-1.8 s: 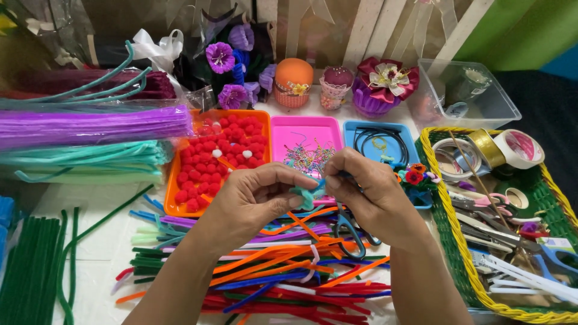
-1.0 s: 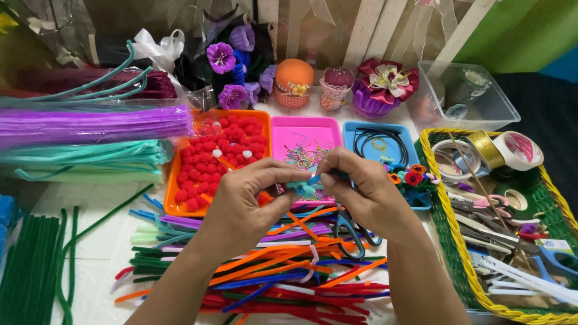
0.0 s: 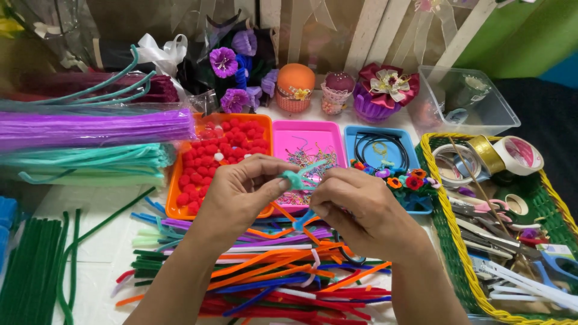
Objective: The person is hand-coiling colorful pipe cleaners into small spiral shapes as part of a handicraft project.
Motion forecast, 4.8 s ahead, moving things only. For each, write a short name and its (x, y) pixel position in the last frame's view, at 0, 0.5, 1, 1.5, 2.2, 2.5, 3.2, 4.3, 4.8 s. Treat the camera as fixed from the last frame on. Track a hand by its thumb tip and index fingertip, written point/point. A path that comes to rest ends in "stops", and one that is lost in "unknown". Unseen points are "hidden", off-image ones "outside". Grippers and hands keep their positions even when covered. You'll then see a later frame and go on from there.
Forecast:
mint green pipe cleaner: (296, 179) (293, 173) (298, 173) (298, 171) (304, 179) (307, 179) (304, 172) (307, 186) (307, 191)
blue pipe cleaner with coiled end: (309, 216) (291, 248) stops
left hand: (291, 183)/(299, 169) (280, 178)/(288, 165) (278, 169)/(292, 149) (278, 167)/(287, 146) (287, 170)/(300, 153) (291, 171)/(302, 157) (297, 176)/(296, 157) (296, 189)/(298, 179) (301, 190)/(296, 168)
right hand: (318, 201)/(320, 211) (309, 186)/(293, 154) (333, 175)/(316, 178) (336, 178)/(319, 181) (373, 164)/(352, 173) (375, 151)/(358, 155) (319, 172)/(310, 159) (310, 180)/(301, 174) (308, 186)/(298, 186)

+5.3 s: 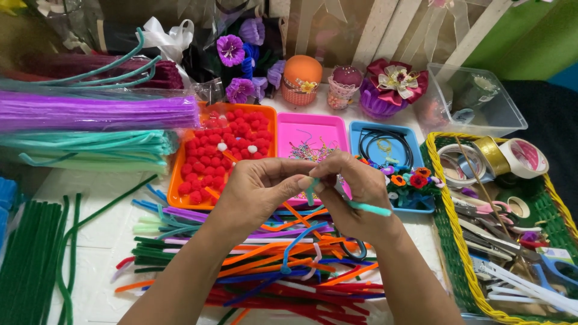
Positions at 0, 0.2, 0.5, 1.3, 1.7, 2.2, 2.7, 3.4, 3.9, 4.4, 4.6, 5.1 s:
mint green pipe cleaner: (312, 185) (309, 173) (301, 166) (299, 164) (303, 162) (309, 168) (308, 167) (308, 167) (304, 173) (323, 186) (328, 185) (327, 180)
left hand: (313, 178)/(317, 163) (301, 165)/(308, 154) (286, 153)/(290, 140) (284, 150)/(289, 140) (291, 159)/(294, 144) (299, 171)/(305, 156) (303, 173)/(308, 156) (309, 176)/(310, 162) (306, 181)/(313, 174) (314, 193)/(321, 185) (313, 196)/(321, 190) (313, 191)/(319, 183)
right hand: (317, 180)/(311, 176) (317, 176)/(318, 157) (341, 183)/(337, 161) (337, 189)/(316, 192) (336, 159)/(328, 177) (330, 161)/(322, 176) (324, 161)/(315, 169) (325, 172)/(315, 152) (311, 173)/(305, 175) (351, 158)/(343, 166) (369, 148)/(362, 153) (372, 150)/(358, 156)

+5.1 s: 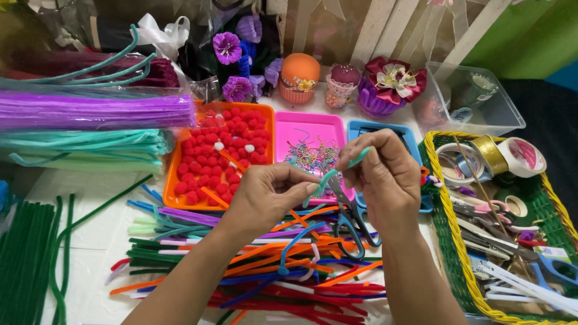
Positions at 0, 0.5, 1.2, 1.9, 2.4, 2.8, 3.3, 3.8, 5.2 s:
mint green pipe cleaner: (325, 180) (320, 179) (309, 176) (304, 162) (303, 162) (299, 162) (300, 161) (327, 167) (308, 154)
left hand: (311, 190)/(317, 183) (310, 176)/(315, 168) (301, 166)/(303, 162) (301, 167)/(301, 151) (295, 164)/(296, 153) (302, 170)/(301, 156) (303, 173)/(307, 165) (310, 177)/(313, 169) (298, 167)/(301, 134)
right hand: (372, 150)/(357, 156) (335, 161)/(321, 170) (326, 175)/(326, 189) (309, 165)/(308, 178) (315, 165)/(312, 172) (308, 167)/(301, 169) (311, 169)/(311, 173) (343, 156)/(336, 161) (356, 164)/(341, 165)

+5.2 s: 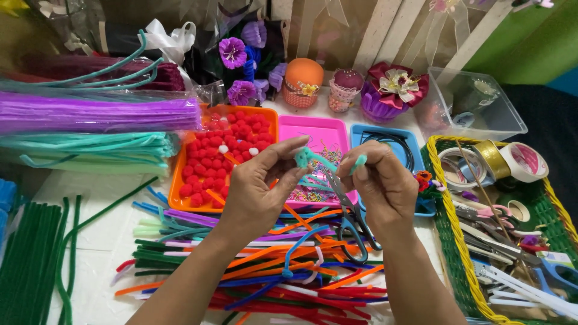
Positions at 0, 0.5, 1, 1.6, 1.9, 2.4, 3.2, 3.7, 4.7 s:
mint green pipe cleaner: (312, 158) (313, 160) (314, 165) (311, 171) (312, 173) (306, 183) (308, 183) (310, 178) (311, 160)
left hand: (302, 170)/(305, 137) (305, 173)/(307, 152) (305, 174)/(310, 159) (301, 166)/(308, 163) (302, 169)/(310, 164) (304, 172)/(309, 165) (303, 173)/(308, 174) (303, 171)/(308, 170) (305, 169)/(302, 160)
right hand: (359, 168)/(344, 168) (342, 167)/(333, 170) (337, 165)/(329, 167) (326, 171)/(321, 179) (330, 168)/(323, 180) (319, 179)/(311, 192) (323, 172)/(313, 186) (326, 178)/(315, 150) (307, 170)/(304, 169)

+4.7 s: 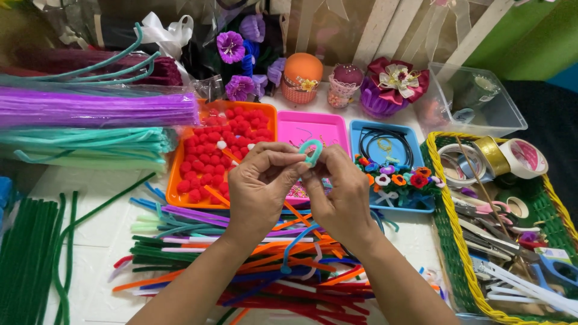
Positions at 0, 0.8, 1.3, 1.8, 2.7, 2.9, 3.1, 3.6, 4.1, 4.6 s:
mint green pipe cleaner: (311, 155) (302, 152) (293, 144) (283, 162) (303, 179) (311, 173) (309, 167) (319, 174) (320, 173) (313, 177)
left hand: (305, 165)/(302, 155) (305, 165)/(288, 132) (297, 155)/(283, 121) (275, 148)/(279, 130) (296, 170)/(293, 159) (304, 177)/(302, 157) (303, 175)/(296, 151) (306, 180)/(311, 167) (308, 176)/(311, 159) (300, 171)/(307, 158)
right hand: (307, 165)/(304, 164) (312, 161)/(306, 168) (308, 157)/(303, 163) (294, 199)/(293, 207) (312, 188)/(294, 170) (316, 188)/(297, 183) (330, 182)/(308, 180) (349, 174)/(323, 183) (348, 174)/(327, 172) (344, 184)/(325, 181)

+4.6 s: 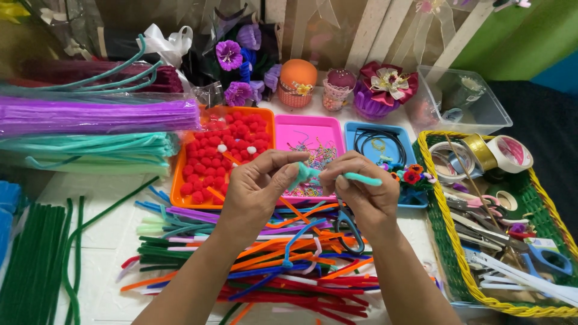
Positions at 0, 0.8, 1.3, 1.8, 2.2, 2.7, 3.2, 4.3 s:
left hand: (298, 167)/(304, 155) (301, 173)/(310, 154) (306, 176)/(312, 155) (302, 176)/(305, 158) (301, 177)/(307, 158) (299, 172)/(307, 158) (301, 177)/(308, 162) (307, 184)/(308, 168)
right hand: (339, 178)/(321, 176) (350, 180)/(325, 193) (358, 176)/(338, 197) (344, 176)/(331, 193) (335, 180)/(327, 195) (330, 183)/(320, 196) (327, 183)/(316, 196) (327, 174)/(321, 189)

